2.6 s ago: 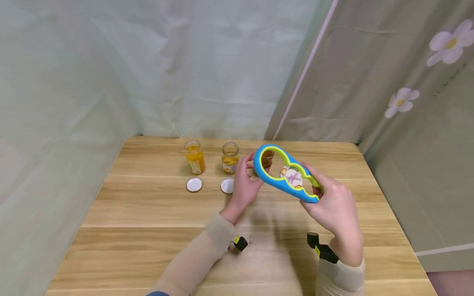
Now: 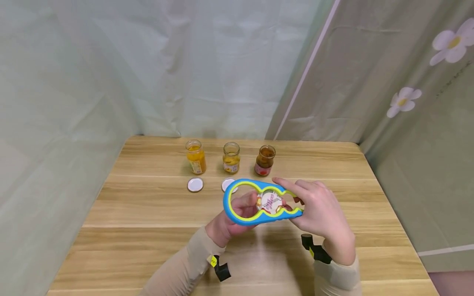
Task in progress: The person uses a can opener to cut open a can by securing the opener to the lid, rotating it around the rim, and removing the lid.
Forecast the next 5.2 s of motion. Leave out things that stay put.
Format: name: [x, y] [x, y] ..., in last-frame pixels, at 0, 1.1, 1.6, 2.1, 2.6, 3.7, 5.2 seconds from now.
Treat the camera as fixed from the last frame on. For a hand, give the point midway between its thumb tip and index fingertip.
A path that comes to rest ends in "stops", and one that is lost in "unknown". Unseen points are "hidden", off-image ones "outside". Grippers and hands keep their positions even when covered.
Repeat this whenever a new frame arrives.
blue and green jar opener: [263, 202] [263, 203] [280, 179] [286, 174] [286, 174] [288, 174] [325, 177]
white jar lid with printed top: [271, 202] [270, 203] [267, 200] [259, 194] [263, 191] [265, 190] [262, 188]
left hand: [257, 192] [261, 196] [263, 194] [259, 196] [259, 187] [260, 188] [220, 178]
right hand: [270, 196] [272, 197] [291, 180] [298, 178] [300, 176] [303, 177] [328, 187]

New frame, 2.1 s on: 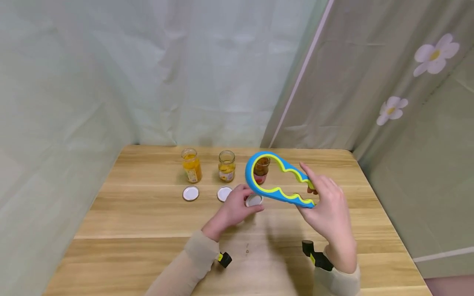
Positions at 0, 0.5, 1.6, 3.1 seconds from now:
blue and green jar opener: [280, 179] [280, 179] [282, 180] [319, 182]
left hand: [255, 202] [254, 194] [256, 195] [216, 184]
right hand: [292, 183] [294, 181] [296, 183] [322, 193]

